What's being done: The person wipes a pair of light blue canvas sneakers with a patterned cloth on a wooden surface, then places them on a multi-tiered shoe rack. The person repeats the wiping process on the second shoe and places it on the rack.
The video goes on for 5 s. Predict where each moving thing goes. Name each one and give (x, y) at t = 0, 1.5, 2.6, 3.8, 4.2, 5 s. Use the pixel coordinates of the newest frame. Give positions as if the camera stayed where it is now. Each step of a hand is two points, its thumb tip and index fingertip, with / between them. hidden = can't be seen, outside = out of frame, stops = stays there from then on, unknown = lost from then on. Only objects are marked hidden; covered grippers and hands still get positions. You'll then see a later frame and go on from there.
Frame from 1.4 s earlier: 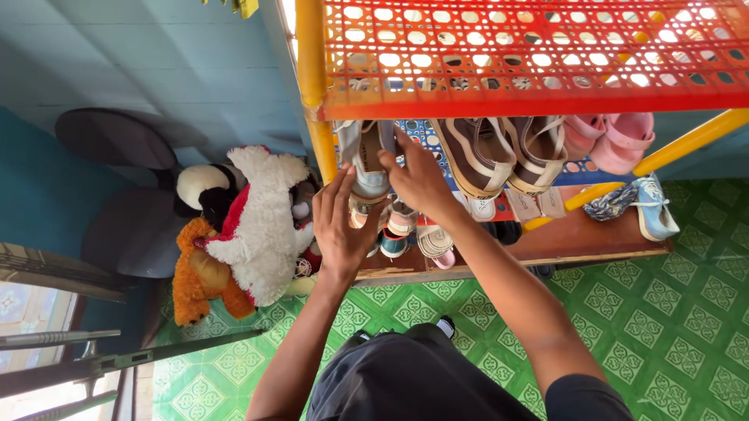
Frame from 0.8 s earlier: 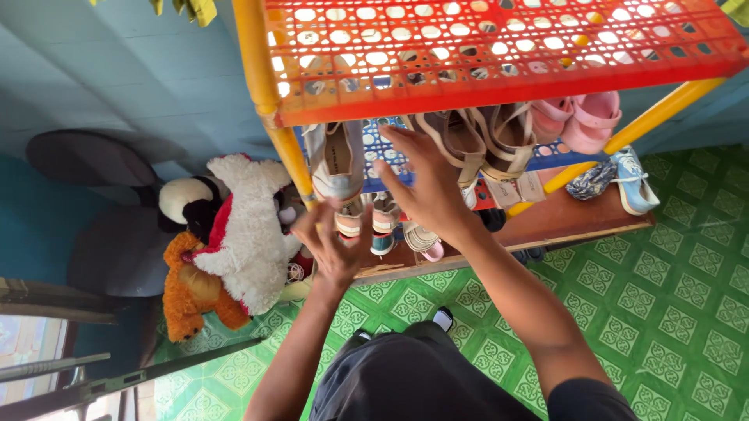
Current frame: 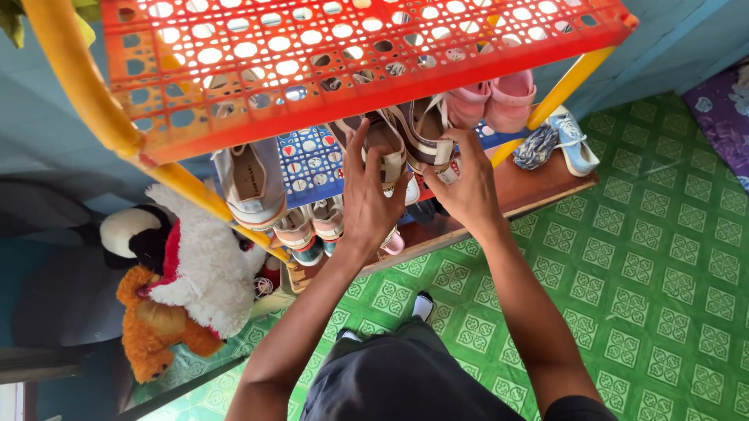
brown sneaker with cream trim: (374, 143) (365, 153) (399, 114) (312, 154) (312, 154) hidden
pair of pink clogs: (491, 102) (473, 104) (499, 47) stops
left hand: (409, 174)/(389, 150) (398, 174)/(378, 158) (429, 132)/(403, 98) (509, 294)/(500, 282) (531, 295)/(521, 283) (603, 181)/(592, 176)
right hand: (424, 166)/(444, 134) (472, 114)/(486, 50) (475, 92)/(485, 87) (531, 266)/(522, 261) (568, 267)/(558, 262) (600, 165)/(593, 160)

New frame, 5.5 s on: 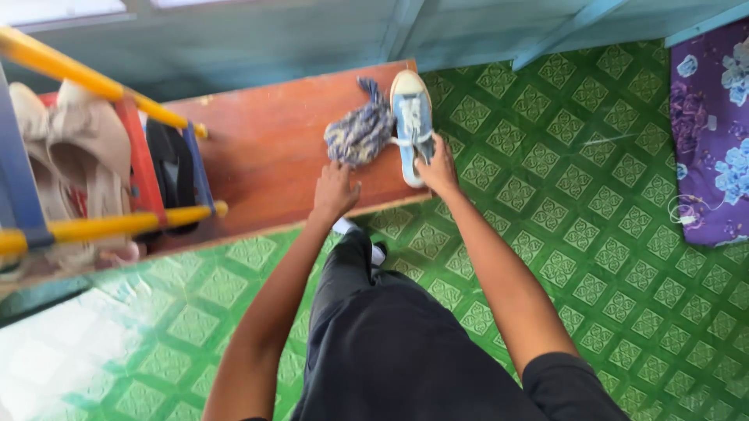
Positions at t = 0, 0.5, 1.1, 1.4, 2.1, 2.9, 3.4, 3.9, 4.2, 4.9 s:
light blue canvas sneaker: (412, 124) (412, 132) (341, 137) (323, 110) (345, 132) (344, 148) (330, 148) (329, 148) (333, 152) (330, 155)
patterned cloth: (358, 131) (366, 134) (261, 177) (347, 141) (368, 130) (304, 117) (363, 118) (362, 189) (365, 174) (363, 99)
left hand: (358, 186)/(351, 173) (349, 165)/(349, 157) (253, 156)/(250, 151) (328, 141)/(317, 126) (374, 191)/(364, 173) (373, 190)/(363, 174) (316, 173)/(316, 184) (333, 179)/(309, 166) (334, 175)/(304, 168) (331, 186)/(307, 170)
right hand: (417, 160)/(434, 133) (433, 156)/(434, 130) (369, 164)/(367, 133) (364, 130)/(343, 131) (358, 159)/(349, 151) (331, 123)/(316, 124) (362, 114)/(360, 101) (361, 193)/(352, 175) (365, 164)/(364, 151) (372, 115)/(361, 97)

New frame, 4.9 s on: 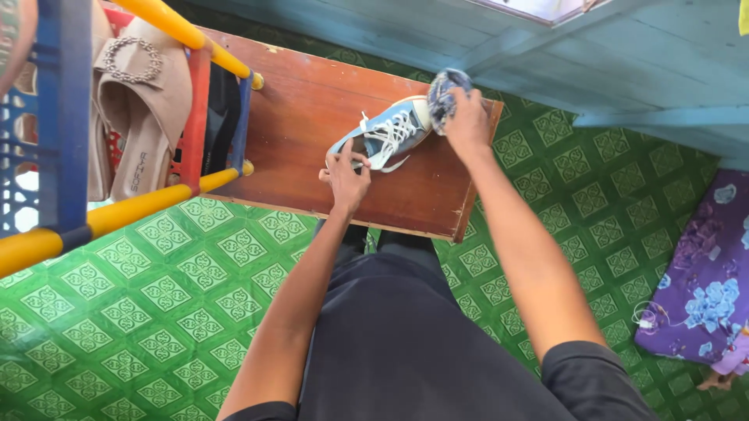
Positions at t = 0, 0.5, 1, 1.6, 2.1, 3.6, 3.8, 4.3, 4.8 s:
light blue canvas sneaker: (382, 134) (383, 134) (382, 136) (374, 148) (385, 141) (405, 177) (403, 154) (386, 143) (372, 118)
patterned cloth: (446, 98) (454, 88) (385, 131) (423, 115) (420, 168) (456, 90) (390, 218) (384, 216) (392, 192)
left hand: (367, 165)/(351, 138) (368, 167)/(350, 137) (368, 168)/(353, 139) (358, 166)/(357, 133) (403, 119)/(376, 121) (396, 136)/(389, 158) (392, 130)/(386, 151) (370, 106)/(375, 130) (348, 86)/(362, 104)
right hand: (446, 119)/(445, 95) (457, 115)/(450, 103) (417, 146)/(403, 133) (432, 150)/(422, 131) (426, 202)/(421, 185) (454, 99)/(461, 79) (394, 215)/(387, 214) (387, 232)/(383, 214) (389, 205)/(382, 191)

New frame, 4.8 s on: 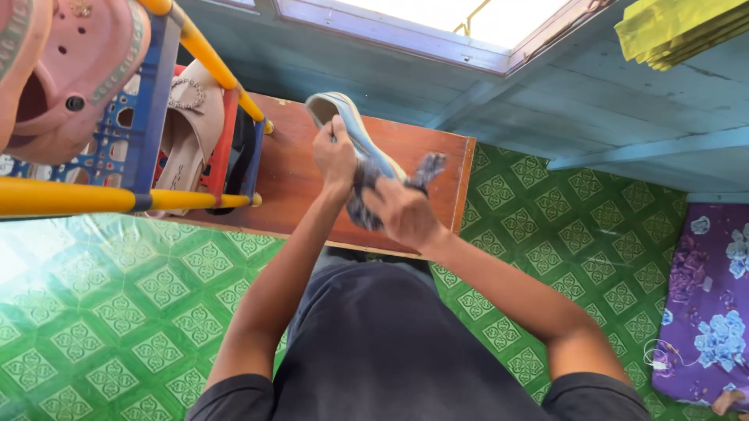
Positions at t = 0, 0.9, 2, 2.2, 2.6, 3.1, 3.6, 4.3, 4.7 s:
light blue canvas sneaker: (358, 143) (357, 143) (397, 173) (405, 166) (392, 161) (390, 189) (393, 180) (387, 187) (396, 188)
patterned cloth: (377, 196) (445, 179) (430, 155) (434, 163) (415, 184) (422, 215) (389, 229) (397, 214) (409, 121)
left hand: (337, 117)/(350, 132) (342, 129)/(347, 139) (406, 203)/(404, 186) (400, 201)/(407, 176) (387, 190)/(390, 185) (376, 208)/(374, 203) (366, 204)/(372, 201) (379, 225)/(378, 227) (397, 221)/(397, 224)
right hand: (375, 209)/(368, 195) (445, 188)/(448, 168) (416, 176)/(418, 167) (417, 172)/(426, 161) (400, 186)/(420, 173) (421, 220)/(430, 192) (389, 240)/(384, 224) (401, 224)/(392, 225) (409, 120)/(407, 111)

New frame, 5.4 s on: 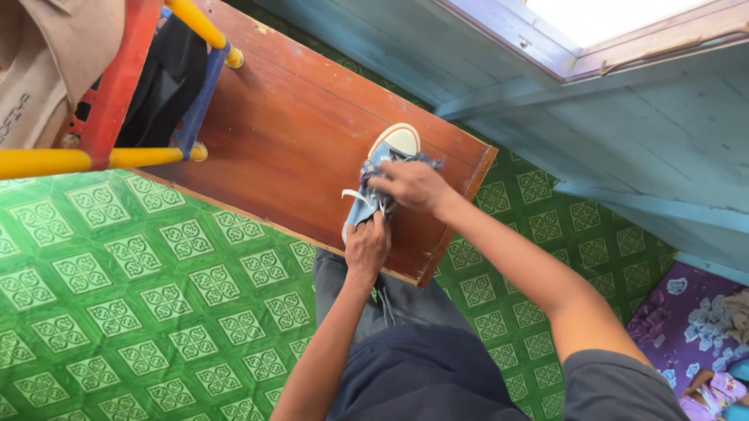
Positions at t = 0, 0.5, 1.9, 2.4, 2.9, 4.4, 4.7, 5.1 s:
light blue canvas sneaker: (379, 185) (385, 173) (363, 170) (355, 163) (358, 160) (352, 158) (356, 159) (366, 159)
patterned cloth: (386, 175) (377, 184) (359, 212) (374, 199) (383, 137) (364, 215) (379, 191) (393, 178)
left hand: (387, 218)/(379, 226) (380, 226)/(378, 213) (334, 204)/(335, 207) (331, 193)/(340, 197) (340, 195)/(345, 202) (328, 193)/(341, 207) (339, 191)/(346, 200) (367, 209)/(361, 200)
right hand: (392, 175)/(380, 169) (356, 215)/(346, 205) (348, 229)/(344, 216) (366, 203)/(357, 195) (375, 148)/(380, 125) (367, 224)/(361, 210) (373, 189)/(379, 163) (394, 183)/(397, 160)

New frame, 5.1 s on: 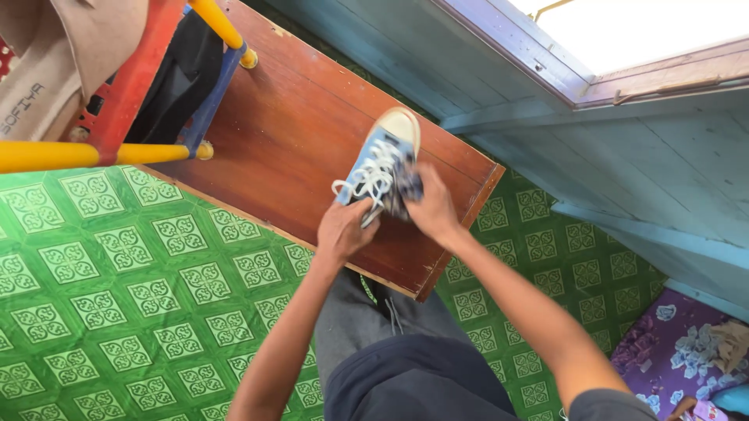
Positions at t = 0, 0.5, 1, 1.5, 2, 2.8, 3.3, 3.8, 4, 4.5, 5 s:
light blue canvas sneaker: (379, 166) (367, 176) (376, 180) (398, 184) (375, 184) (380, 169) (383, 162) (354, 146) (342, 164) (323, 159) (360, 152)
patterned cloth: (405, 187) (436, 197) (450, 168) (320, 157) (441, 186) (449, 195) (414, 176) (351, 245) (354, 242) (349, 220) (462, 160)
left hand: (376, 216)/(371, 206) (371, 217)/(355, 162) (373, 202)/(381, 191) (368, 202)/(376, 189) (370, 197)/(376, 187) (357, 181)/(369, 165) (351, 175)/(345, 173) (331, 151)/(337, 167) (323, 157)/(328, 174) (304, 149)/(329, 150) (299, 156)/(332, 147)
right hand: (406, 192)/(410, 169) (458, 184)/(442, 178) (441, 177)/(449, 154) (321, 173)/(309, 153) (434, 193)/(438, 175) (444, 210)/(450, 185) (384, 185)/(398, 165) (336, 249)/(343, 240) (335, 234)/(341, 225) (308, 252)/(304, 243) (456, 153)/(467, 142)

